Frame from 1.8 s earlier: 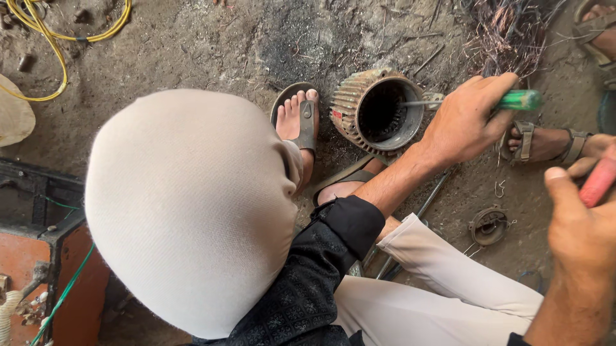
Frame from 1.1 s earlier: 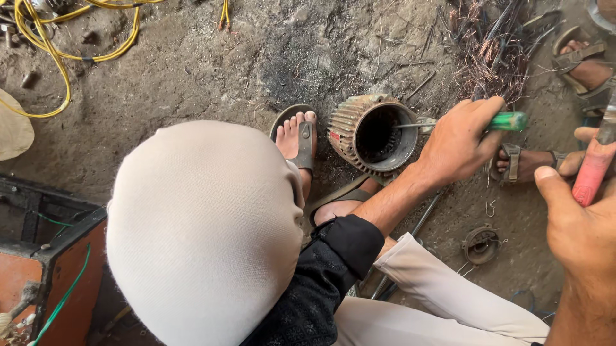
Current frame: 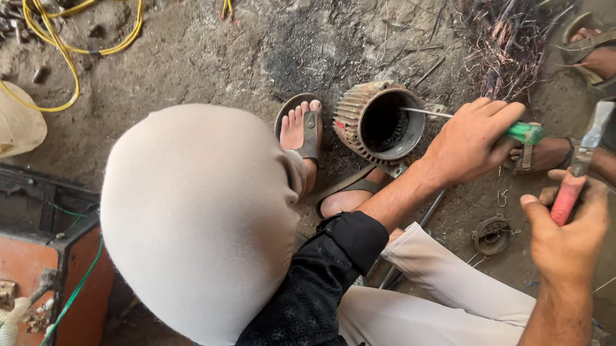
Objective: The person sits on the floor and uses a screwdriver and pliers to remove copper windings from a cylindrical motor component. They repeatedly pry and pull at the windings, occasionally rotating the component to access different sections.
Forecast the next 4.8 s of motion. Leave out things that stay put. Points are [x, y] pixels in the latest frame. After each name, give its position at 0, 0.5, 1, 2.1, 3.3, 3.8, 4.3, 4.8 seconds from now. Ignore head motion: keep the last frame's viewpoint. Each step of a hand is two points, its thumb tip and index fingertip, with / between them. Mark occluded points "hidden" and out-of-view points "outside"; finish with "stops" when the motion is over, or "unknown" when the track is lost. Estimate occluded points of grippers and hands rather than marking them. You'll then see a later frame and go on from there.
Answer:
green-handled screwdriver: [512, 131] [508, 118] [508, 118] [496, 106] [504, 133] [491, 133] [491, 135] [495, 132]
red-handled pliers: [576, 175] [569, 173] outside [574, 186] [567, 186] [537, 191] [598, 170] [597, 171]
left hand: [511, 142]/[519, 116] [511, 132]/[512, 105] [505, 128]/[510, 104] [510, 117]/[501, 88] [510, 144]/[506, 124] [499, 142]/[494, 125] stops
right hand: [524, 197]/[556, 180] [519, 196]/[551, 178] [561, 182]/[606, 165] [520, 208]/[548, 190] [543, 200]/[579, 183] [518, 203]/[546, 181] [567, 189]/[587, 181] [554, 181]/[577, 166]

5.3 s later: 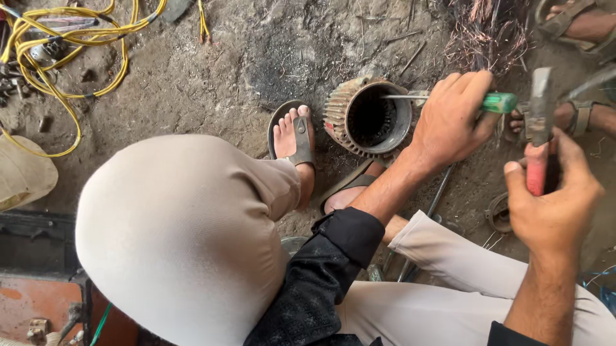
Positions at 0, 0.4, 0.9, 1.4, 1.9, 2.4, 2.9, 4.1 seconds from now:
green-handled screwdriver: [487, 102] [484, 97] [485, 82] [438, 84] [418, 76] [404, 78] hidden [506, 104]
red-handled pliers: [540, 142] [535, 139] [598, 118] [516, 106] [482, 169] [481, 188] [466, 222] [536, 200]
left hand: [496, 109]/[486, 91] [497, 102]/[483, 87] [491, 88]/[481, 75] [438, 93]/[439, 57] [447, 68]/[424, 67] [428, 71]/[410, 74] [377, 101]/[366, 84] [500, 117]/[497, 89]
right hand: [512, 165]/[541, 135] [509, 163]/[537, 133] [553, 146]/[580, 128] [506, 122]/[516, 100] [461, 191]/[477, 174] [459, 207]/[476, 189] [447, 223]/[460, 217] [507, 197]/[515, 211]

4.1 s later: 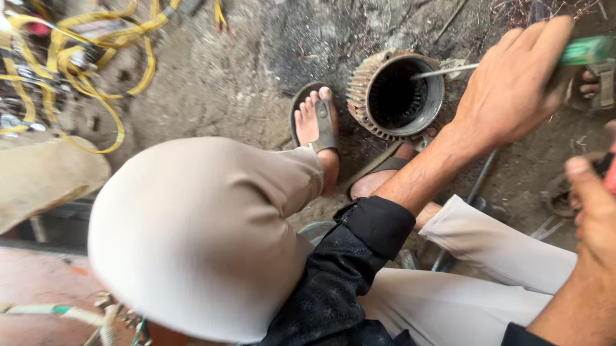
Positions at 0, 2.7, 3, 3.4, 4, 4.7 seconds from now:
green-handled screwdriver: [568, 54] [538, 19] [520, 31] [539, 43] [527, 37] [537, 66]
red-handled pliers: [610, 175] hidden [578, 67] outside outside outside
left hand: [559, 72]/[555, 34] [553, 23]/[532, 8] [535, 41]/[519, 24] [558, 49]/[541, 33] [540, 47]/[521, 34] [552, 79]/[540, 58]

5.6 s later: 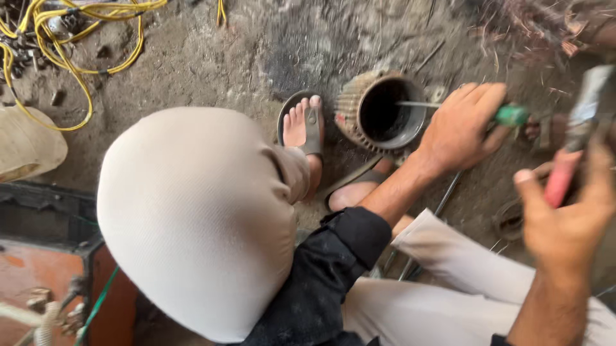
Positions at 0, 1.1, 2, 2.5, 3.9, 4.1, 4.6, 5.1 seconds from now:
green-handled screwdriver: [501, 114] [498, 92] [503, 122] [496, 99] [580, 159] [501, 130] [441, 170] [439, 173]
red-handled pliers: [573, 149] [568, 144] [571, 154] [543, 159] [581, 164] [512, 134] [447, 196] [445, 184]
ribbed cylindrical motor housing: [383, 111] [383, 111] [383, 111] [383, 111] [383, 111] [383, 111] [385, 111] [371, 57]
left hand: [509, 123]/[501, 99] [510, 102]/[498, 86] [502, 128]/[495, 107] [502, 106]/[493, 91] [584, 166]/[552, 125] [418, 106]/[374, 82] [357, 118]/[347, 82] [361, 34]/[392, 15]
right hand: [516, 173]/[580, 124] [515, 171]/[578, 122] [522, 173]/[565, 142] [502, 184]/[549, 140] [505, 164]/[528, 148] [502, 148]/[511, 144] [434, 167]/[456, 156] [391, 85]/[413, 74]

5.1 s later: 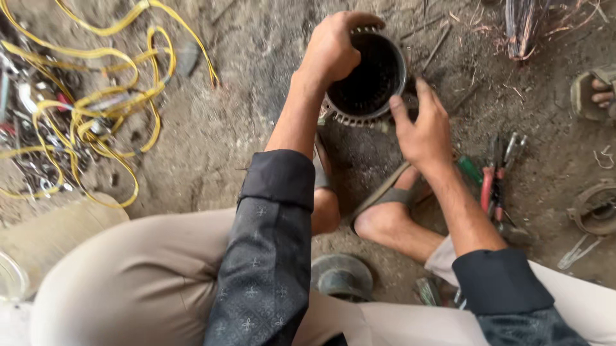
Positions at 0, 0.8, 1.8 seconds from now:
ribbed cylindrical motor housing: [364, 74] [405, 92] [415, 101]
left hand: [348, 51]/[377, 22] [470, 75]/[473, 72] [440, 135]/[475, 107]
right hand: [392, 98]/[418, 77] [437, 137]/[442, 126] [441, 159]/[447, 149]

